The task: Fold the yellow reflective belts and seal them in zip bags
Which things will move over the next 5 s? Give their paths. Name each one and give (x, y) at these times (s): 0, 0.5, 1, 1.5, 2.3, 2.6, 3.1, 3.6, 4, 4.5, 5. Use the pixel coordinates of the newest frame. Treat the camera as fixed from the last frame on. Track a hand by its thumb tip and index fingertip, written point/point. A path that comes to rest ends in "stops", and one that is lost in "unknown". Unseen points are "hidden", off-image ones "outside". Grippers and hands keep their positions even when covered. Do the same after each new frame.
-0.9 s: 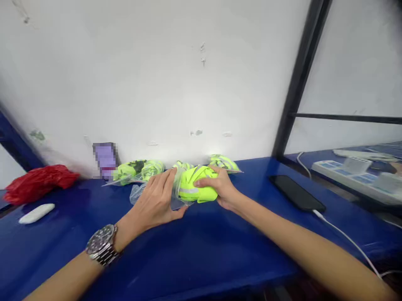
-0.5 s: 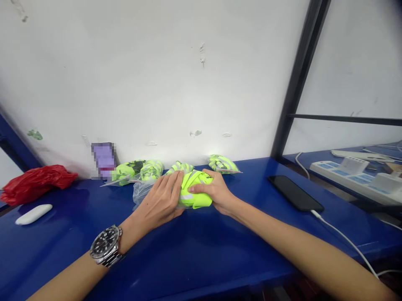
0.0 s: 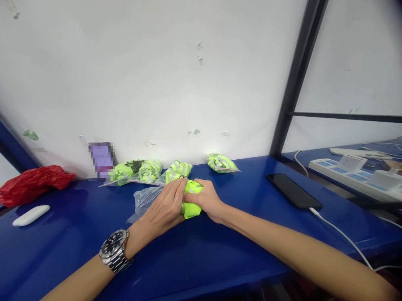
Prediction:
yellow reflective belt: (191, 199) (192, 202) (193, 207) (191, 206) (194, 218) (190, 218) (188, 204) (190, 205) (185, 201) (186, 203) (179, 202)
clear zip bag: (149, 201) (150, 203) (150, 204) (150, 201) (151, 210) (148, 210) (161, 197) (162, 201) (170, 198) (170, 201) (179, 202)
left hand: (186, 206)/(190, 181) (184, 208)/(190, 182) (189, 210)/(197, 186) (190, 213)/(192, 177) (189, 227)/(201, 193) (187, 225)/(200, 191) (178, 217)/(188, 182) (187, 213)/(194, 188) (182, 208)/(187, 183) (190, 210)/(199, 189) (187, 210)/(190, 183)
right hand: (181, 200)/(191, 192) (185, 207)/(181, 194) (182, 208)/(182, 200) (191, 227)/(177, 193) (195, 216)/(189, 212) (183, 222)/(179, 210) (182, 205)/(187, 203) (182, 201)/(193, 207) (187, 217)/(186, 203) (193, 201)/(192, 204) (188, 197)/(193, 188)

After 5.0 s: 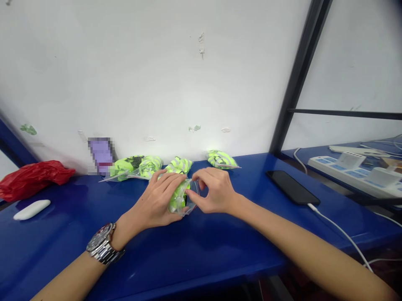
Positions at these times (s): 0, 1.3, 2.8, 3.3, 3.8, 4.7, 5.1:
yellow reflective belt: (178, 196) (173, 182) (185, 186) stops
clear zip bag: (177, 196) (174, 179) (185, 181) stops
left hand: (185, 205)/(188, 178) (185, 183)/(175, 155) (163, 169)/(166, 169) (160, 165)/(158, 167) (154, 165)/(155, 159) (163, 168)/(165, 169) (158, 168)/(161, 170)
right hand: (186, 192)/(192, 184) (190, 179)/(188, 180) (200, 166)/(200, 166) (205, 162)/(206, 165) (205, 163)/(198, 159) (206, 163)/(205, 166) (207, 165)/(205, 167)

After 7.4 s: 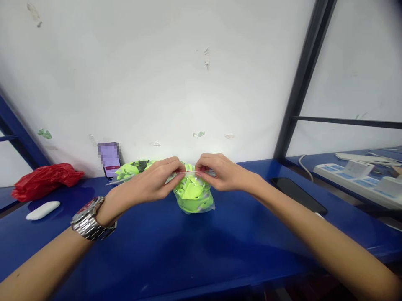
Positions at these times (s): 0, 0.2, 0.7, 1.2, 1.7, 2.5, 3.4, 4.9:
yellow reflective belt: (194, 193) (196, 194) (198, 196) (198, 193) (208, 189) (201, 167) stops
clear zip bag: (194, 191) (195, 192) (196, 194) (195, 191) (206, 189) (200, 169) stops
yellow reflective belt with black buckle: hidden (231, 163) (231, 163) (231, 163) (231, 163) (231, 163) (220, 150) (183, 186)
clear zip bag: hidden (231, 164) (231, 164) (231, 164) (231, 164) (231, 164) (226, 153) (185, 187)
left hand: (182, 177)/(182, 178) (187, 175)/(184, 180) (191, 175)/(186, 181) (170, 172)/(172, 177) (190, 176)/(190, 177) (175, 179)/(186, 171) (188, 198)/(186, 203) (177, 194)/(174, 206)
right hand: (199, 175)/(201, 177) (197, 175)/(200, 179) (194, 175)/(199, 179) (213, 173)/(211, 176) (212, 190)/(210, 178) (205, 175)/(200, 168) (236, 150)/(236, 159) (205, 185)/(209, 188)

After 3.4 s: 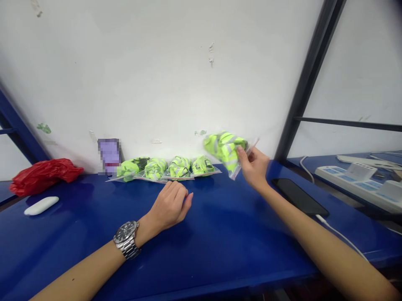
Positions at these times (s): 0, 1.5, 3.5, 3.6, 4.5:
yellow reflective belt with black buckle: (225, 149) (186, 184) (206, 178) (197, 193) (199, 220)
clear zip bag: (230, 152) (188, 186) (144, 160) (144, 155) (223, 158)
left hand: (189, 197)/(187, 202) (179, 192)/(176, 205) (113, 161)/(123, 167) (114, 160)/(125, 165) (189, 202)/(194, 200)
right hand: (239, 150)/(239, 158) (207, 184)/(211, 188) (215, 181)/(213, 175) (208, 185)/(207, 183) (240, 165)/(233, 160)

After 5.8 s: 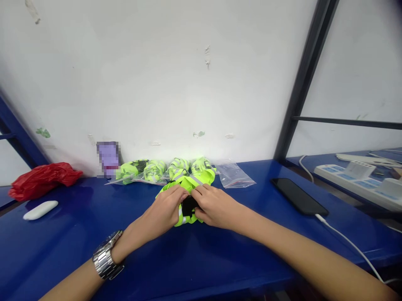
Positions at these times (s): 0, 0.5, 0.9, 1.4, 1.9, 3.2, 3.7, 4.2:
yellow reflective belt with black buckle: (188, 199) (189, 198) (190, 197) (187, 196) (190, 195) (191, 193) (192, 196) (188, 187)
left hand: (183, 197)/(188, 202) (178, 189)/(180, 195) (185, 216)/(186, 189) (182, 209)/(184, 186) (182, 209)/(184, 189) (179, 205)/(177, 181) (187, 210)/(186, 183) (192, 209)/(208, 200)
right hand: (198, 207)/(196, 202) (195, 213)/(189, 188) (197, 206)/(195, 184) (205, 201)/(190, 184) (206, 198)/(195, 181) (208, 196)/(198, 176) (202, 203)/(193, 181) (201, 193)/(203, 175)

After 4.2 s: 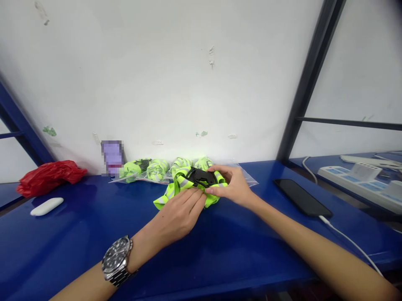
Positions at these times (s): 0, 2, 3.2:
yellow reflective belt with black buckle: (192, 186) (198, 188) (197, 193)
left hand: (196, 207)/(212, 199) (188, 184)/(189, 182) (195, 211)/(199, 203)
right hand: (205, 191)/(207, 174) (209, 179)/(209, 174) (181, 254)/(192, 230)

